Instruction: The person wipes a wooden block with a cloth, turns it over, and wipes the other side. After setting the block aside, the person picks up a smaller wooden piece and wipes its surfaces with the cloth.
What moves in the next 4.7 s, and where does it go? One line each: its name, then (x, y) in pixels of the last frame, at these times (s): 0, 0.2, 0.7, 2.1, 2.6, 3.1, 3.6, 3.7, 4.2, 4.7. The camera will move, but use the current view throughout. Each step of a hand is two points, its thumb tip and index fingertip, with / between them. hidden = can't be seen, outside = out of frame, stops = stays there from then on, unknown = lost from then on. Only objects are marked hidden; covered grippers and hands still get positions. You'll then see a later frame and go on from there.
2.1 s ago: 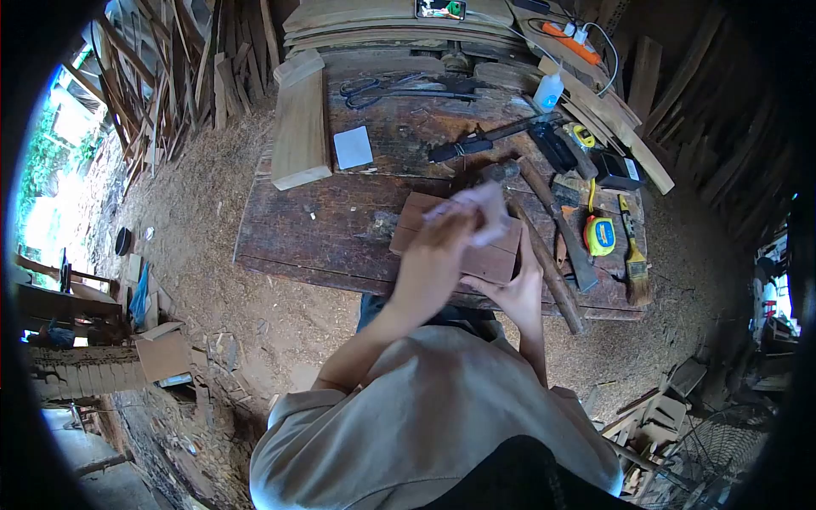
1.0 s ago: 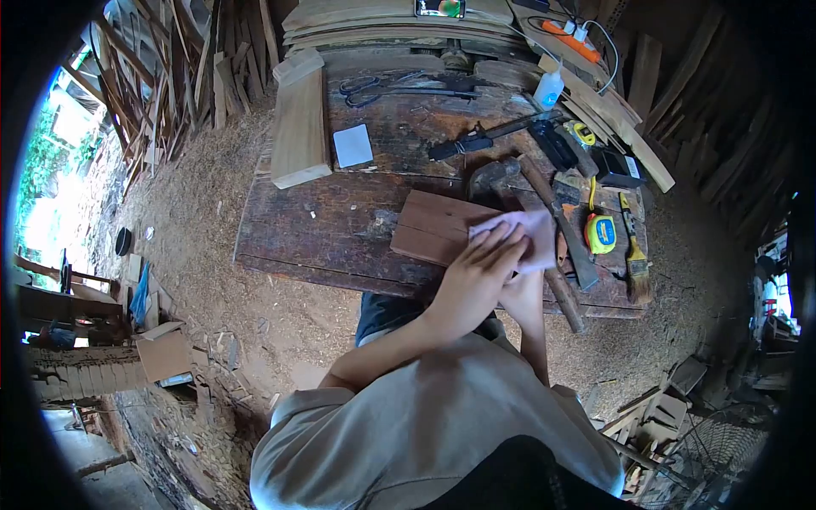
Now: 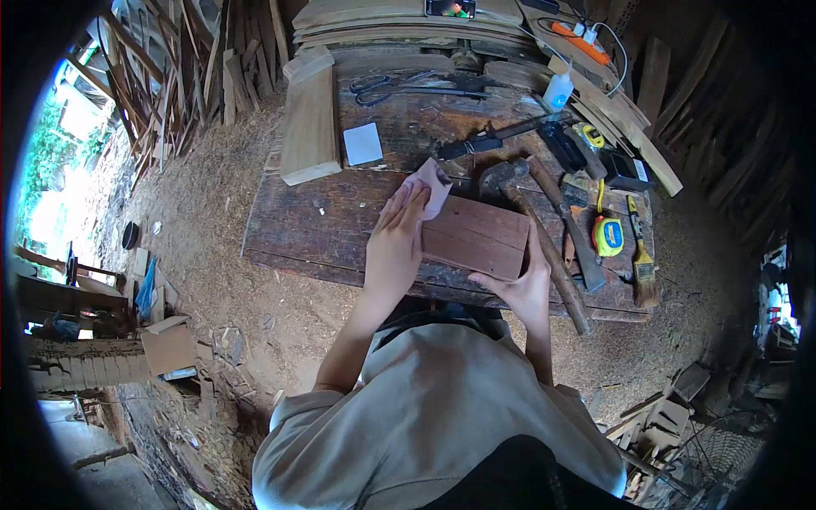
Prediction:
pink cloth: (423, 191) (493, 217) (455, 200) (459, 217) (435, 209) (500, 245) (520, 258) (500, 242) (521, 255) (506, 242)
left hand: (413, 226)/(421, 188) (476, 254)/(497, 221) (446, 234)/(457, 199) (446, 255)/(459, 223) (426, 247)/(439, 215) (477, 274)/(491, 247) (500, 286)/(515, 260) (479, 271)/(491, 245) (497, 282)/(514, 256) (488, 276)/(504, 249)
right hand: (472, 276)/(528, 216) (475, 274)/(526, 218) (471, 276)/(527, 217) (473, 274)/(526, 217) (473, 275)/(524, 218) (476, 272)/(511, 224) (485, 274)/(510, 241) (480, 274)/(523, 223) (485, 274)/(508, 240) (478, 274)/(521, 223)

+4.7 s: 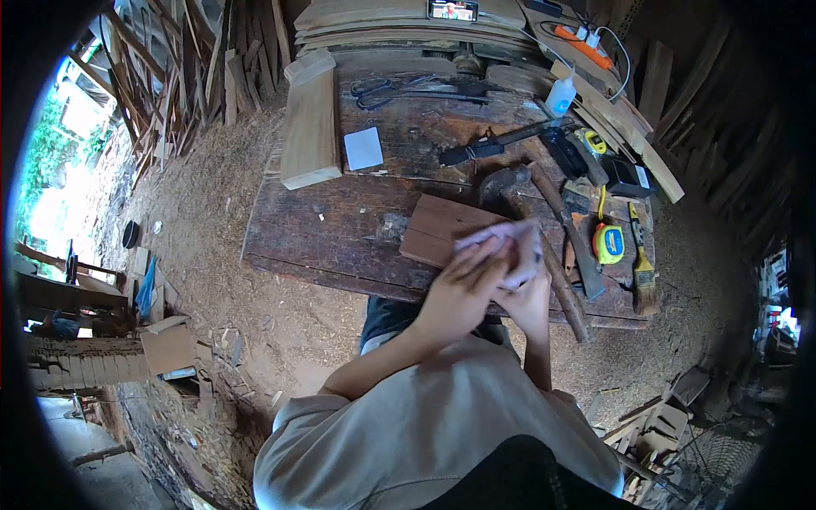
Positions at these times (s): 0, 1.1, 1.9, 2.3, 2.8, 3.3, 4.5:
reddish-brown wooden block: (464, 240) (470, 242) (464, 253) (456, 259) (458, 257) stops
pink cloth: (506, 250) (436, 199) (421, 216) (375, 242) (386, 235) stops
left hand: (487, 284)/(504, 258) (423, 226)/(433, 194) (398, 233)/(405, 206) (382, 274)/(386, 254) (379, 263)/(387, 244) (390, 251)/(404, 258) (385, 239)/(398, 239)
right hand: (477, 282)/(521, 230) (474, 283)/(530, 224) (479, 269)/(516, 227) (475, 280)/(501, 252) stops

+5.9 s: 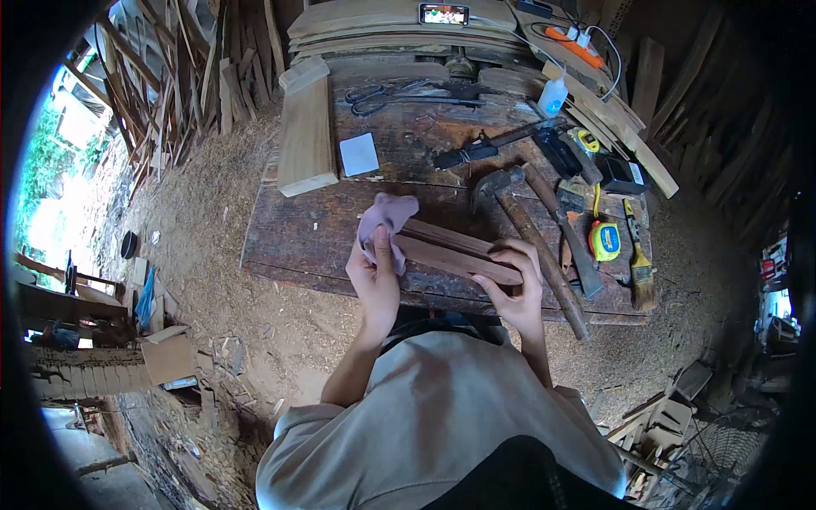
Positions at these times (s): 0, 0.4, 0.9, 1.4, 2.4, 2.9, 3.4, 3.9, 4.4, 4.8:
reddish-brown wooden block: (454, 252) (455, 253) (458, 256) (460, 252) (461, 249) (466, 249) (465, 247) (458, 248) (433, 232) (438, 234)
pink cloth: (385, 226) (383, 231) (402, 225) (430, 238) (397, 222) (410, 220) (405, 222) (307, 232) (320, 265) (401, 249)
left hand: (381, 233)/(391, 232) (380, 234)/(390, 229) (399, 241)/(401, 220) (467, 275)/(493, 241) (421, 251)/(448, 221) (443, 249)/(464, 217) (430, 248)/(454, 215) (297, 241)/(295, 217) (301, 265)/(302, 242) (381, 238)/(393, 224)
right hand: (474, 277)/(492, 255) (474, 277)/(493, 255) (473, 278)/(493, 255) (477, 279)/(516, 246) (474, 275)/(522, 250) (479, 273)/(526, 249) (479, 274)/(524, 243) (493, 250)/(505, 225) (450, 278)/(467, 216) (453, 277)/(464, 219)

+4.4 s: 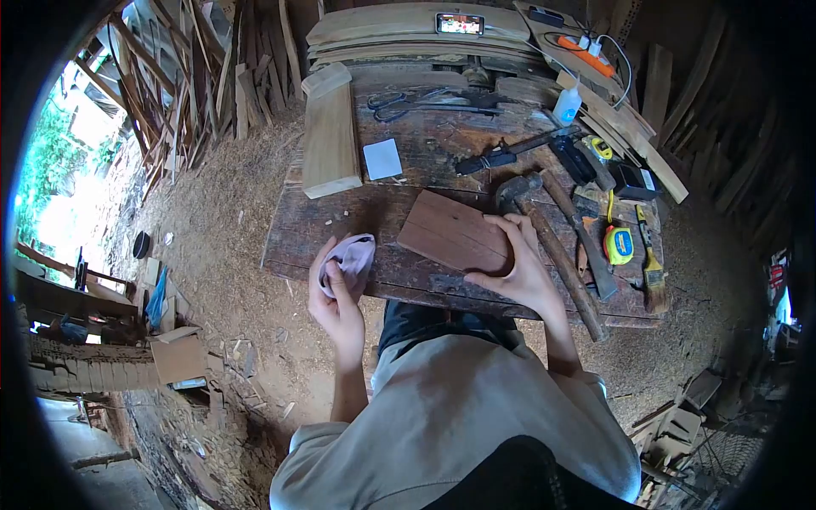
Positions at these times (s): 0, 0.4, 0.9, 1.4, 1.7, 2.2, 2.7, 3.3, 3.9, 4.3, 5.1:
reddish-brown wooden block: (456, 235) (463, 235) (464, 242) (464, 242) (464, 242) (464, 242) (464, 242) (464, 242) (464, 242) (464, 242) (479, 248)
pink cloth: (348, 263) (428, 249) (483, 252) (491, 257) (491, 266) (491, 257) (497, 257) (477, 251) (480, 239) (478, 246) (458, 234)
left hand: (330, 262)/(330, 240) (409, 237)/(421, 224) (475, 247)/(484, 220) (466, 256)/(469, 223) (470, 259)/(476, 238) (462, 243)/(473, 231) (458, 240)/(464, 227) (456, 232)/(454, 200) (463, 245)/(458, 209) (443, 235)/(454, 225) (457, 280)/(424, 196)
right hand: (472, 279)/(490, 219) (477, 277)/(488, 220) (504, 260)/(516, 240) (514, 256)/(521, 225) (511, 260)/(517, 231) (527, 235)/(520, 223) (539, 233)/(526, 222) (514, 236)/(518, 222) (504, 243)/(499, 221) (517, 243)/(504, 231) (473, 273)/(461, 244)

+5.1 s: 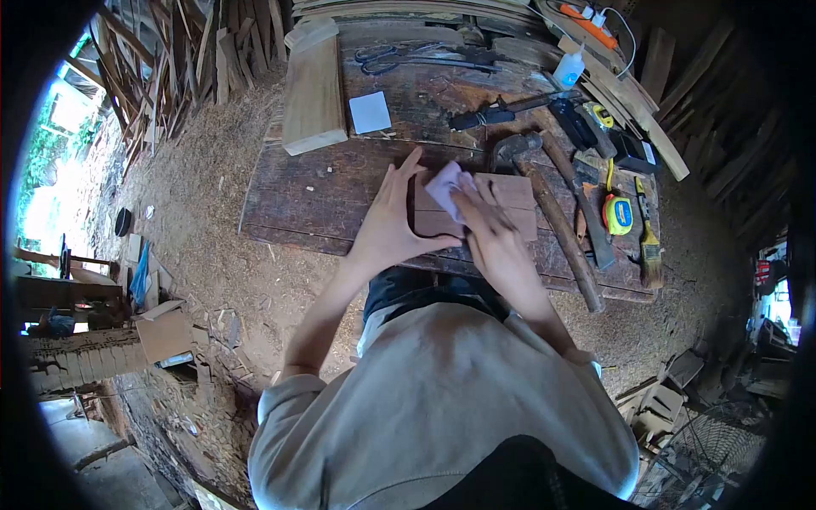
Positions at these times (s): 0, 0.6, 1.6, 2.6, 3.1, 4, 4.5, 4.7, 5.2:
reddish-brown wooden block: (476, 208) (473, 207) (474, 207) (476, 206) (475, 205) (487, 208) (475, 191) (476, 181) (472, 181)
pink cloth: (453, 191) (489, 196) (455, 198) (415, 185) (410, 184) (467, 178) (494, 174) (490, 161) (393, 167)
left hand: (451, 241)/(417, 149) (454, 244)/(406, 153) (450, 246)/(404, 151) (441, 252)/(394, 152) (444, 252)/(387, 151) (449, 245)/(431, 177) (454, 208)/(430, 177) (458, 193)/(442, 166) (426, 206)/(417, 181)
right hand: (468, 235)/(457, 202) (498, 227)/(482, 198) (452, 245)/(475, 195) (391, 262)/(427, 190) (404, 254)/(435, 186) (451, 223)/(476, 183) (512, 216)/(504, 180) (505, 196)/(502, 156) (407, 215)/(404, 175)

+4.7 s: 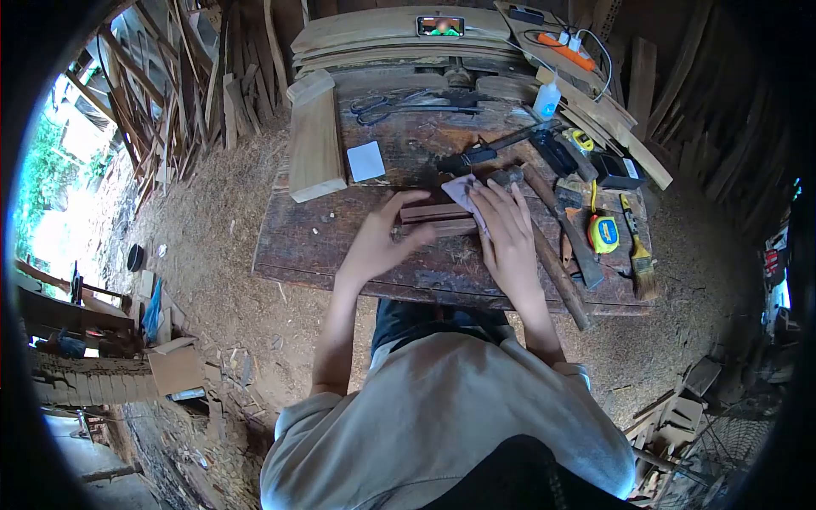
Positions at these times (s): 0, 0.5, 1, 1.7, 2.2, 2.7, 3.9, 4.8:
reddish-brown wooden block: (456, 218) (458, 218) (457, 219) (429, 236) (434, 235) (431, 235) (430, 235) (436, 264)
pink cloth: (468, 199) (384, 211) (418, 201) (475, 183) (423, 211) (396, 216) (434, 235) (442, 254)
left hand: (440, 230)/(427, 207) (418, 244)/(409, 222) (428, 243)/(410, 219) (403, 221)/(397, 218) (376, 211)/(392, 225) (363, 210)/(387, 223) (366, 207)/(390, 221) (354, 252)/(388, 247)
right hand: (485, 228)/(476, 193) (399, 253)/(393, 218) (430, 238)/(427, 209) (473, 205)/(473, 182) (424, 258)/(419, 222) (404, 261)/(400, 226) (432, 279)/(426, 248) (491, 272)/(493, 236)

